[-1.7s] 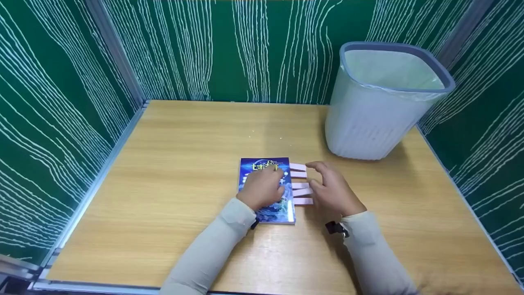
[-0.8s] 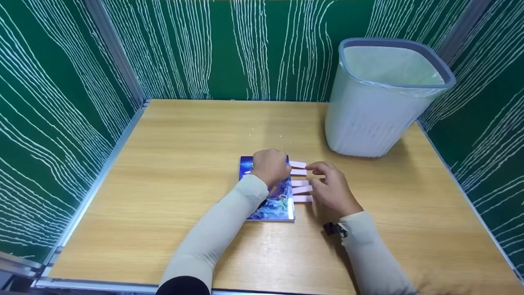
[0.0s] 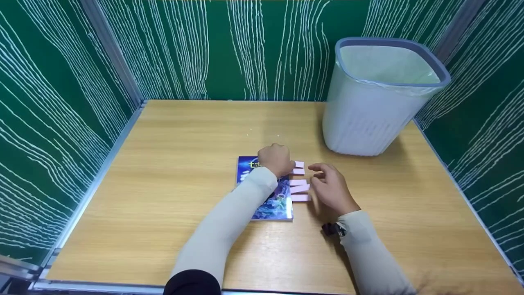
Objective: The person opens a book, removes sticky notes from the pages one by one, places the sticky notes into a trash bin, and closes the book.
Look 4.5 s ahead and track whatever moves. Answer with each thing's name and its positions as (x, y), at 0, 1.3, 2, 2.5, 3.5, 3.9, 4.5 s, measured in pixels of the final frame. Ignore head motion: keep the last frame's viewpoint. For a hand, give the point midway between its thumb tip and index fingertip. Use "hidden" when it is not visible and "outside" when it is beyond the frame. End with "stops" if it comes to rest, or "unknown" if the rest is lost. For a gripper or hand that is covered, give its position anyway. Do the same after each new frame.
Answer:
blue paperback book: (267, 191) (267, 190) (266, 189) (263, 187) (255, 185) (245, 185) (249, 185)
left hand: (297, 161) (295, 159) (284, 149) (264, 142) (245, 153) (234, 160) (236, 166)
right hand: (322, 170) (322, 172) (322, 173) (319, 175) (291, 201) (288, 212) (296, 213)

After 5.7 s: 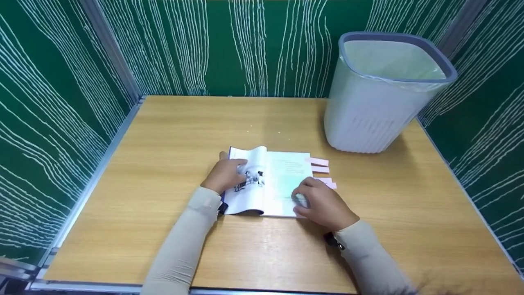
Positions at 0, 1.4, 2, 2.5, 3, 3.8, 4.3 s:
green square sticky note: (287, 186) (288, 183) (291, 178) (292, 176) (293, 175) (299, 171) (301, 170)
right hand: (303, 201) (309, 179) (311, 177) (313, 176) (314, 175) (320, 171) (322, 170)

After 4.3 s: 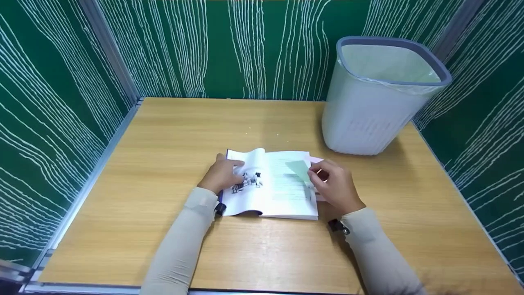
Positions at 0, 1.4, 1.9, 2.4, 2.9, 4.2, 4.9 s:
green square sticky note: (300, 170) (314, 148) (324, 123) (333, 101) (343, 84) (375, 51) (381, 60)
right hand: (320, 171) (336, 149) (347, 123) (355, 103) (365, 85) (398, 54) (405, 58)

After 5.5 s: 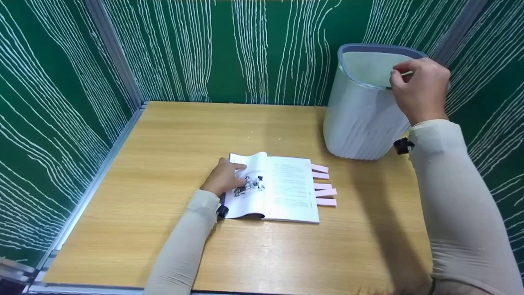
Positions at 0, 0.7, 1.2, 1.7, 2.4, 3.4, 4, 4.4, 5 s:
right hand: (404, 66) (393, 74) (360, 112) (345, 138) (336, 159) (336, 167) (335, 169) (336, 166) (335, 164)

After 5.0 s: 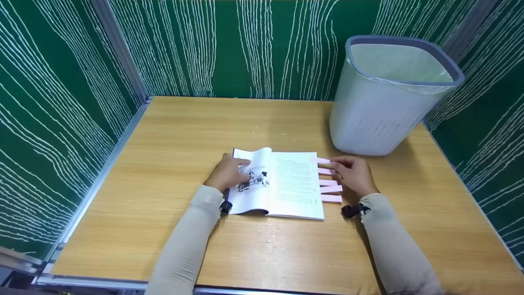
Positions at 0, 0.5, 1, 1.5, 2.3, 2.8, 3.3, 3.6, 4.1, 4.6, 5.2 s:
pink sticky note strip: (324, 161) (324, 161) (324, 161) (325, 160) (326, 157) (325, 153) (328, 146) (333, 136) (343, 114) (364, 89) (381, 72)
right hand: (342, 160) (342, 160) (343, 159) (344, 159) (345, 155) (345, 152) (348, 145) (354, 136) (367, 113) (389, 87) (405, 69)

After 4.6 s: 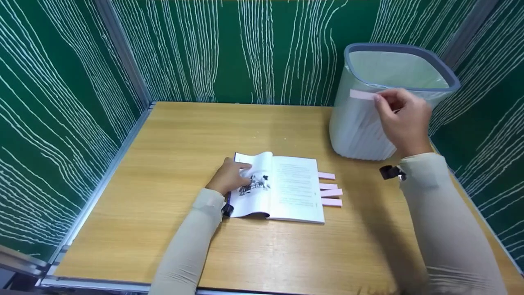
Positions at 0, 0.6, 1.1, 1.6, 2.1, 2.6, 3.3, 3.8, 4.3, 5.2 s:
pink sticky note strip: (362, 95) (378, 80) (386, 73) (391, 71) hidden hidden hidden hidden hidden hidden
right hand: (387, 94) (402, 77) (408, 69) (413, 66) (413, 66) (410, 68) (390, 87) (365, 110) (348, 138) (332, 167)

